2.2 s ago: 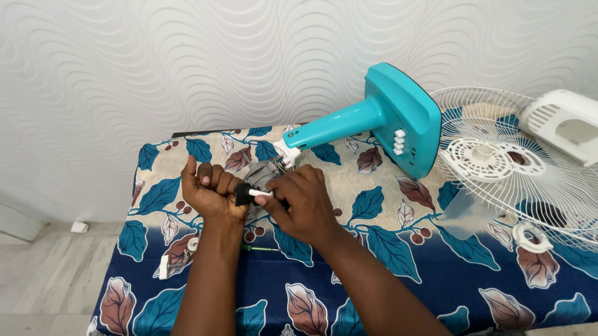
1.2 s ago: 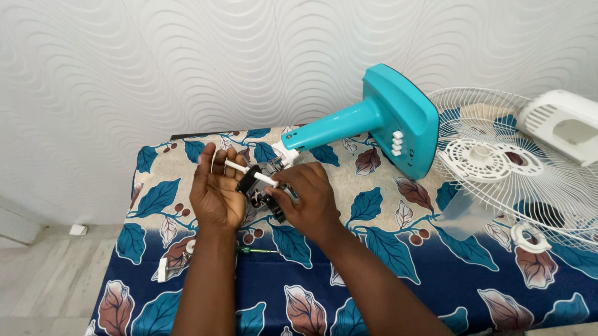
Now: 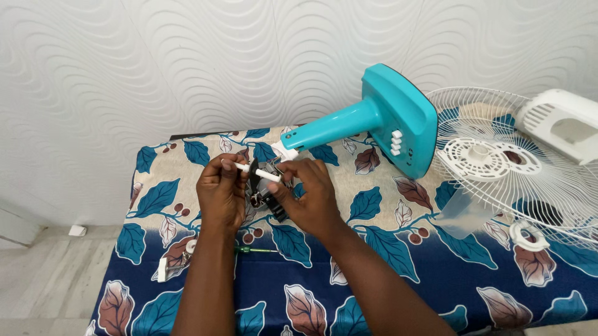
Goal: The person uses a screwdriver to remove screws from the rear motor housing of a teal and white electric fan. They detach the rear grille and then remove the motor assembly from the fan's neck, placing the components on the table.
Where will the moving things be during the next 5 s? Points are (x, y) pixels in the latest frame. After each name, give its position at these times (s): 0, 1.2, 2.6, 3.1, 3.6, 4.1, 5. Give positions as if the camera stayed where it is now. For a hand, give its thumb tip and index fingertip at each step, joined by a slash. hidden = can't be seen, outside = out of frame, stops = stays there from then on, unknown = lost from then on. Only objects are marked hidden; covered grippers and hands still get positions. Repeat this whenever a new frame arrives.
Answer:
black plastic gearbox cover: (253, 170) (258, 170) (267, 166) (292, 164) (312, 163) (314, 176) (359, 190)
long white plastic shaft: (240, 166) (239, 162) (243, 163) (257, 167) (251, 166) (251, 166) (270, 161)
short white plastic knob: (267, 175) (271, 172) (279, 167) (303, 166) (321, 166) (325, 177) (332, 197)
left hand: (227, 160)/(234, 158) (228, 161)/(228, 149) (232, 163)/(233, 155) (245, 161)/(248, 159) (234, 159)/(239, 159) (236, 158)/(240, 159) (256, 162)/(254, 154)
right hand: (269, 187)/(280, 173) (276, 178)/(283, 174) (286, 170)/(289, 163) (296, 161)/(299, 162) (323, 169)/(325, 153) (307, 183)/(315, 169) (365, 184)/(369, 177)

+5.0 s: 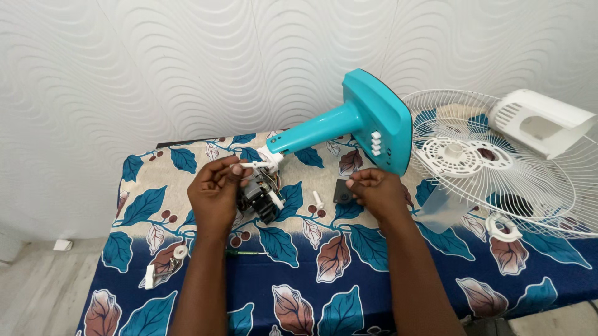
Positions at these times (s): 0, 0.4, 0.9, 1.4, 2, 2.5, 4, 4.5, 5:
black plastic gearbox cover: (343, 191) (366, 195) (384, 202) hidden hidden (401, 210) stops
long white plastic shaft: (254, 165) (341, 189) (353, 203) (355, 197) hidden hidden (386, 203) stops
short white plastic knob: (318, 199) hidden hidden hidden hidden (342, 192) stops
green screwdriver: (236, 252) (236, 252) (236, 252) (236, 252) (236, 252) (236, 252) (243, 251) (302, 198) (287, 182)
left hand: (240, 167)/(238, 159) (331, 192)/(329, 184) (349, 209)/(348, 201) (337, 206)/(330, 187) (348, 215)/(359, 209) (338, 195)/(344, 186) (236, 172)/(244, 175) (237, 171)/(243, 179) (241, 171)/(242, 177)
right hand: (349, 185)/(352, 179) (370, 179)/(371, 178) (391, 184)/(392, 183) (361, 204)/(359, 193) (381, 201)/(383, 191) (350, 191)/(350, 185) (259, 254)/(249, 246) (293, 182)/(286, 196) (270, 184)/(270, 179)

